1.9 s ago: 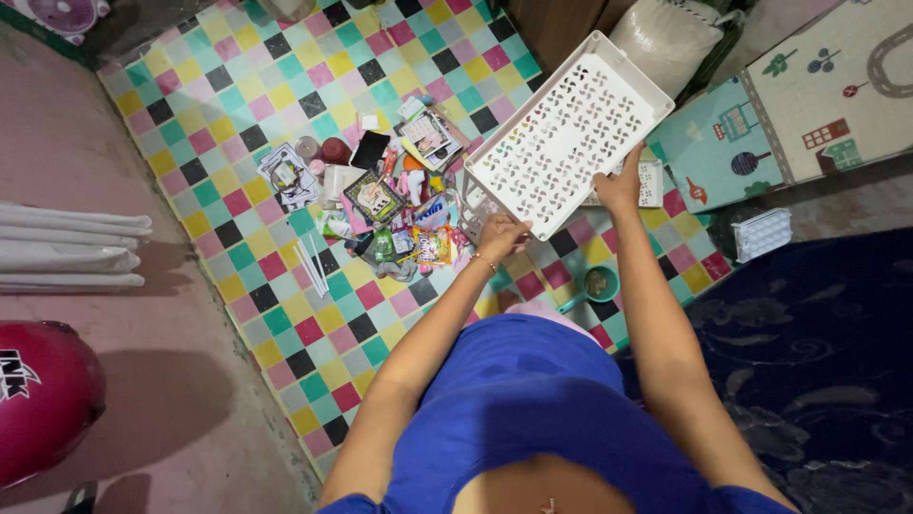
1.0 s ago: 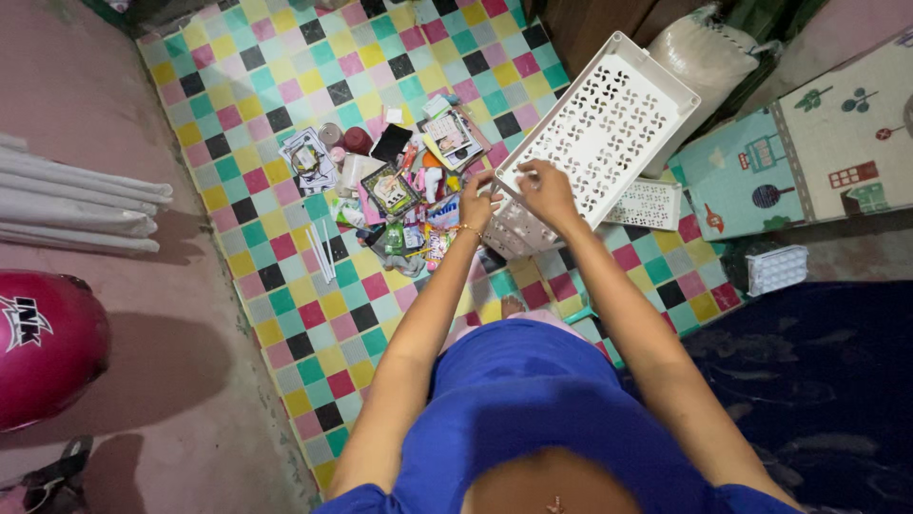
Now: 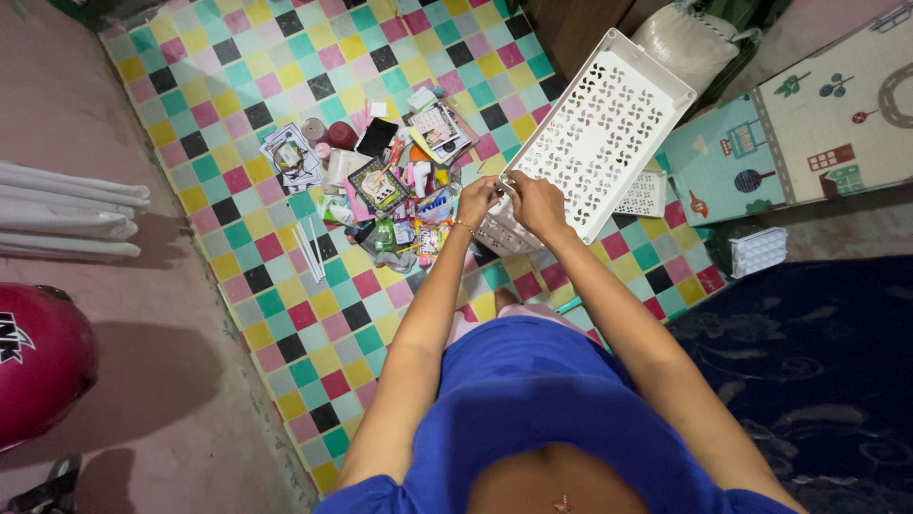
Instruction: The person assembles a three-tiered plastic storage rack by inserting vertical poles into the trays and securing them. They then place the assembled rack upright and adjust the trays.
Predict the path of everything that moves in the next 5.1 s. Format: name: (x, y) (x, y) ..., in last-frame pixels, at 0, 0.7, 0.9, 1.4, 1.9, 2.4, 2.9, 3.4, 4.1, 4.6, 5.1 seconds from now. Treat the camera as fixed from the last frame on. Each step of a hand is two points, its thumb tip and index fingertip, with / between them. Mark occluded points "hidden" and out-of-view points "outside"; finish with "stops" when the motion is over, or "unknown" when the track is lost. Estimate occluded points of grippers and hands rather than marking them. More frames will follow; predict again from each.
white plastic tiered storage rack: (593, 140) (597, 137) (597, 137) (600, 137) (603, 169) (607, 171) (610, 176) (588, 190) (589, 200) (607, 198) (617, 194)
left hand: (495, 180)/(503, 177) (503, 175)/(500, 179) (503, 174)/(501, 177) (505, 173)/(502, 184) (516, 169)/(511, 177) (533, 204)/(530, 207) (573, 248)/(560, 248) (603, 285)/(586, 276) (580, 251)/(567, 243) (523, 235)/(521, 219) (504, 201)/(504, 188)
right hand: (513, 191)/(508, 175) (510, 196)/(507, 185) (511, 195)/(506, 186) (568, 181)/(568, 163) (589, 250)/(634, 225) (630, 255)/(648, 221) (682, 238)/(679, 205) (688, 221)/(671, 193) (630, 181)/(634, 158) (549, 210)/(533, 186) (567, 229)/(548, 204)

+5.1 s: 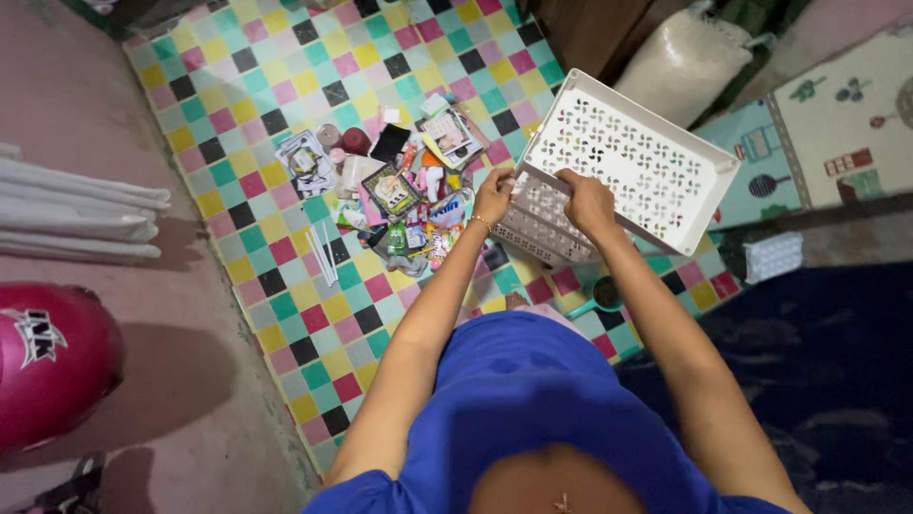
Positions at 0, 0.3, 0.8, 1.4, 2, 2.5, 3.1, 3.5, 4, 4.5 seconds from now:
white plastic tiered storage rack: (623, 168) (626, 163) (626, 168) (626, 165) (629, 166) (628, 167) (634, 163) (631, 173) (637, 192) (631, 182)
left hand: (514, 179)/(514, 168) (517, 170)/(525, 169) (519, 168)/(528, 177) (521, 172)/(527, 173) (523, 172)/(528, 183) (532, 173)/(526, 188) (531, 181)/(525, 183) (535, 181)/(527, 179) (556, 145)/(551, 148) (548, 143)/(545, 149)
right hand: (576, 200)/(558, 176) (572, 200)/(561, 181) (534, 183)/(535, 174) (539, 182)/(534, 173) (536, 183)/(535, 172) (541, 185)/(540, 180) (541, 192)/(541, 183) (563, 209)/(555, 194) (656, 260)/(671, 242) (668, 240)/(668, 230)

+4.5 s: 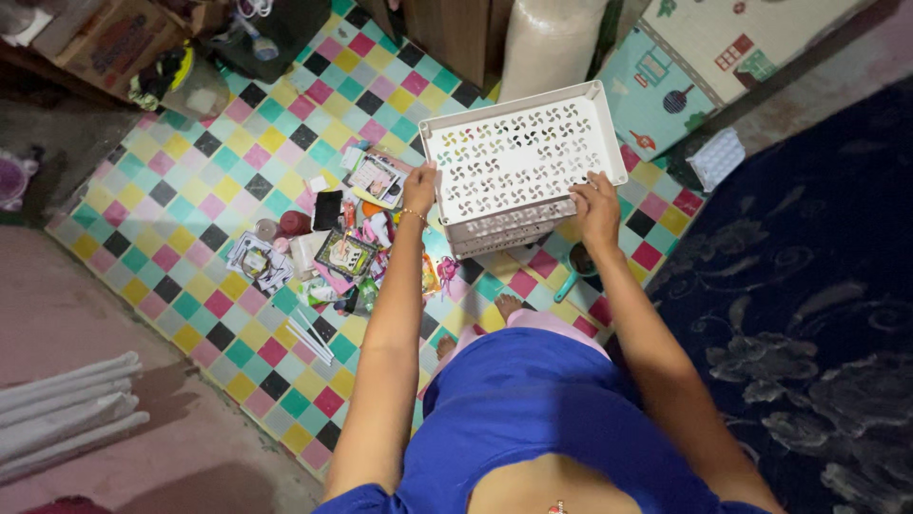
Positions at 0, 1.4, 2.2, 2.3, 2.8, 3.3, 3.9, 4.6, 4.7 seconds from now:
white plastic tiered storage rack: (522, 160) (498, 121) (502, 119) (505, 119) (516, 118) (514, 116) (517, 108) stops
left hand: (434, 159)/(436, 164) (480, 200)/(475, 202) (476, 202)/(463, 204) (465, 202)/(452, 201) (454, 200)/(448, 189) (461, 192)/(455, 181) (462, 188)/(458, 178) (454, 177)/(454, 185) (454, 177)/(454, 185)
right hand: (577, 197)/(574, 189) (533, 103)/(524, 93) (456, 174)/(463, 166) (458, 169)/(461, 168) (458, 185)/(459, 178) (469, 184)/(461, 175) (469, 182)/(460, 174) (466, 190)/(466, 184) (466, 190)/(466, 185)

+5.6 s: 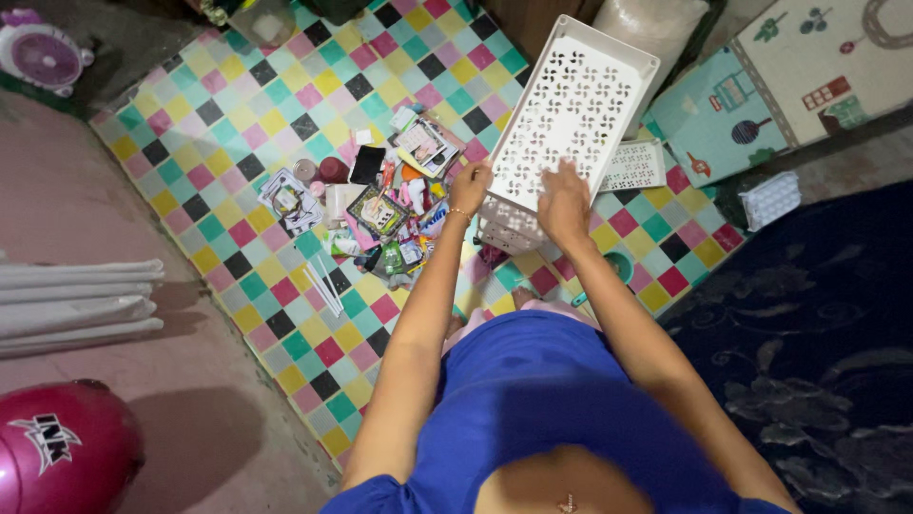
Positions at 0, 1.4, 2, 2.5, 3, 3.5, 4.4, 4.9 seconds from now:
white plastic tiered storage rack: (569, 126) (534, 147) (539, 150) (535, 149) (535, 147) (542, 148) (543, 162) (545, 173)
left hand: (486, 167)/(485, 169) (540, 215)/(531, 228) (551, 218)/(541, 232) (469, 182)/(465, 180) (436, 144)/(436, 147) (442, 145)/(442, 153) (438, 148)/(435, 162) (452, 143)/(440, 172)
right hand: (542, 196)/(548, 171) (606, 153)/(604, 129) (488, 158)/(494, 129) (495, 174)/(476, 152) (503, 187)/(481, 168) (475, 171)/(461, 161) (539, 185)/(538, 167) (622, 210)/(631, 211)

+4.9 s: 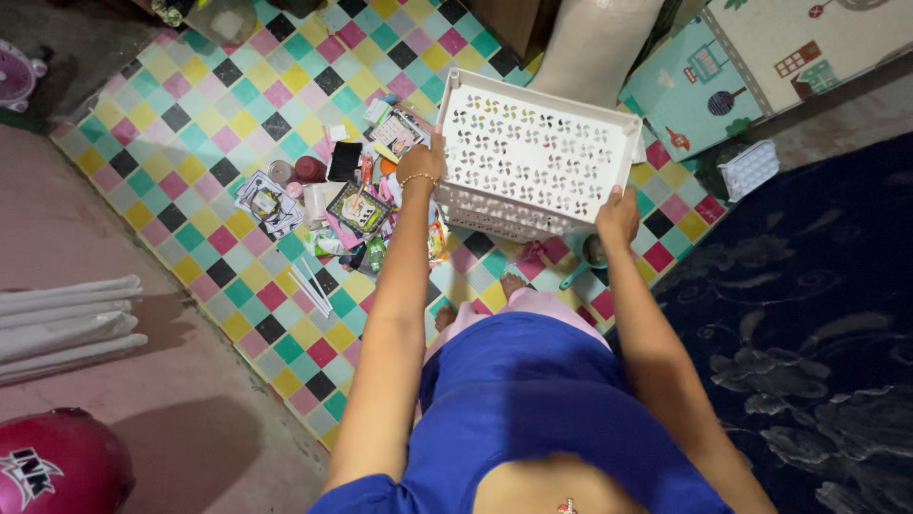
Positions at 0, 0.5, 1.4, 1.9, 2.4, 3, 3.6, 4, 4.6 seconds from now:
white plastic tiered storage rack: (534, 153) (532, 143) (533, 135) (530, 136) (527, 137) (529, 143) (531, 141) (531, 137) (534, 132)
left hand: (438, 129)/(428, 159) (435, 137)/(431, 168) (430, 137)/(432, 169) (430, 132)/(433, 168) (426, 113)/(426, 139) (430, 71)/(432, 105) (437, 70)/(435, 95) (434, 74)/(433, 92) (440, 122)/(440, 147)
right hand: (614, 185)/(622, 186) (621, 142)/(622, 151) (618, 136)/(622, 149) (617, 134)/(621, 144) (624, 100)/(623, 115) (618, 69)/(612, 85) (622, 67)/(616, 82) (623, 64)/(616, 80) (624, 63)/(618, 74)

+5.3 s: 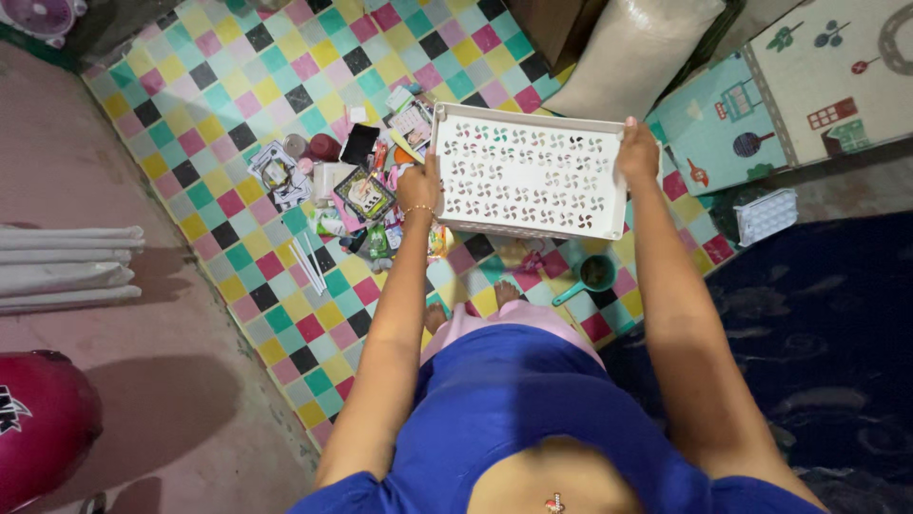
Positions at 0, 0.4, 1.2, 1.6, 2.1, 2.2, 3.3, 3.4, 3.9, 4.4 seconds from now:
white plastic tiered storage rack: (529, 171) (528, 170) (527, 169) (528, 171) (528, 165) (526, 164) (507, 157) (506, 153) (505, 151) (515, 154)
left hand: (433, 151)/(434, 179) (431, 148)/(432, 176) (429, 151)/(429, 179) (422, 166)/(431, 172) (424, 186)/(428, 183) (422, 187)/(427, 186) (425, 209)/(423, 198) (422, 205)/(419, 191) (429, 200)/(427, 194) (423, 181)/(423, 163)
right hand: (629, 119)/(632, 125) (522, 154)/(522, 138) (519, 143)/(518, 146) (522, 160)/(520, 148) (498, 155)/(503, 150) (494, 155)/(497, 153) (407, 206)/(418, 199) (406, 204)/(415, 197) (408, 200)/(419, 191) (429, 192)/(436, 184)

